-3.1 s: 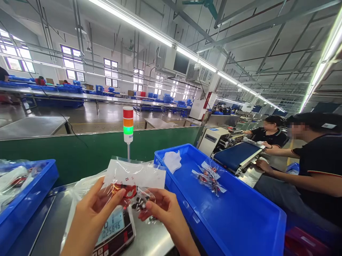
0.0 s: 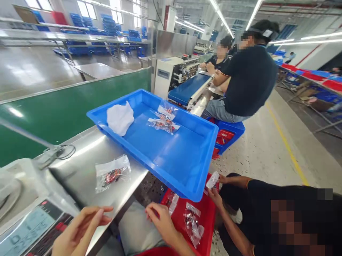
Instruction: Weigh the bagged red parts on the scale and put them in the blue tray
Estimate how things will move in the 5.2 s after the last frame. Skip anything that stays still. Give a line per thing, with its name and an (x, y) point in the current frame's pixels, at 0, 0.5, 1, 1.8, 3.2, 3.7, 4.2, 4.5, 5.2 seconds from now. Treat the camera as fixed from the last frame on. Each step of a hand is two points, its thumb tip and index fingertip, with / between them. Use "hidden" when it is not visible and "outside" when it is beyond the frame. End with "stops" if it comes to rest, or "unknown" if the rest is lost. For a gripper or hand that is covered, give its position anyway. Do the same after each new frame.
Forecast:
clear bag of red parts with white header: (113, 174) (108, 176) (88, 197) (80, 175) outside outside outside outside outside
right hand: (147, 206)/(146, 215) (115, 168)/(120, 169) (101, 187)/(107, 184) (82, 177)/(93, 165) outside outside outside (15, 133)/(51, 138) (26, 202)/(56, 193)

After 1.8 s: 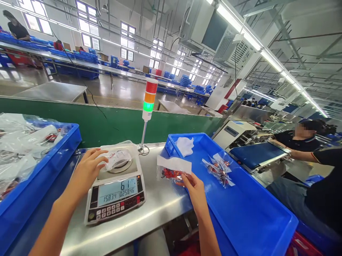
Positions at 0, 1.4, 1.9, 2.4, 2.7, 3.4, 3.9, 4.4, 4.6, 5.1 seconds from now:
clear bag of red parts with white header: (174, 171) (118, 162) (118, 162) (130, 140) (168, 145) (163, 183) (168, 187) (173, 180) (175, 183) (175, 184)
clear bag of red parts with white header: (116, 158) (117, 189) (100, 169) (82, 148) (118, 160) stops
left hand: (108, 159)/(108, 164) (98, 184)/(98, 177) unknown
right hand: (181, 174)/(178, 170) (149, 177)/(146, 166) (134, 174)/(127, 161) (143, 134)/(140, 139) (180, 139)/(178, 145) (182, 172)/(172, 174) (170, 194)/(163, 184) (174, 188)/(174, 177) (175, 198)/(179, 174) (176, 192)/(178, 172)

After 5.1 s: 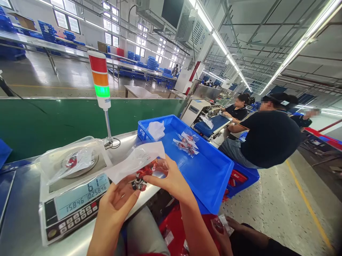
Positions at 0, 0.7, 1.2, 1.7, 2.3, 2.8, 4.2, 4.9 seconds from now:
clear bag of red parts with white header: (137, 169) (131, 170) (130, 171) (128, 169) (125, 164) (132, 160) (128, 163) (126, 165)
left hand: (141, 186)/(132, 174) (139, 183)/(130, 171) (137, 179)/(129, 170) (132, 174)/(128, 165) (130, 169)/(127, 159) (136, 181)/(134, 168) (125, 169)/(127, 164) (124, 170)/(123, 168)
right hand: (142, 176)/(143, 157) (138, 177)/(139, 165) (133, 186)/(137, 162) (134, 175)/(136, 167) (138, 161)/(137, 156) (138, 160)/(144, 145) (131, 163)/(139, 148) (133, 163)/(136, 147)

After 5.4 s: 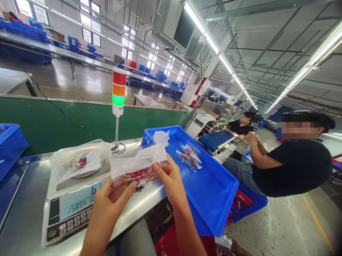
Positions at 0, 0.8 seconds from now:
left hand: (136, 178)/(129, 174) (143, 189)/(131, 180)
right hand: (152, 164)/(151, 150) (160, 168)/(158, 155)

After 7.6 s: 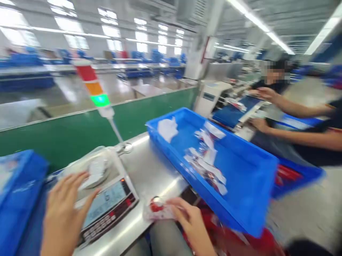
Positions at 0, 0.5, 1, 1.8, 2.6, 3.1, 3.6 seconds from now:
clear bag of red parts with white header: (95, 173) (25, 177) hidden hidden hidden hidden hidden
clear bag of red parts with white header: (159, 209) (86, 152) (69, 183) (69, 183) (21, 174) hidden hidden
clear bag of red parts with white header: hidden hidden hidden (200, 160) (100, 144) (79, 182) (79, 182)
right hand: (169, 204)/(163, 205) (105, 153)/(97, 153) (168, 133)/(164, 133) (207, 161)/(205, 166) (113, 128)/(115, 133) (161, 149)/(158, 147) unknown

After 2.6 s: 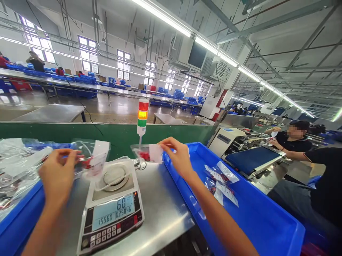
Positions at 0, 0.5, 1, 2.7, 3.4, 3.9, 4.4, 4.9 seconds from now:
clear bag of red parts with white header: (148, 153) (115, 178) (115, 178) hidden hidden hidden hidden hidden
clear bag of red parts with white header: hidden hidden (202, 193) (202, 193) (114, 175) hidden hidden hidden
clear bag of red parts with white header: hidden hidden hidden (207, 197) (225, 203) (112, 174) (114, 177) (114, 177)
right hand: (161, 145)/(160, 149) (179, 173)/(176, 171) unknown

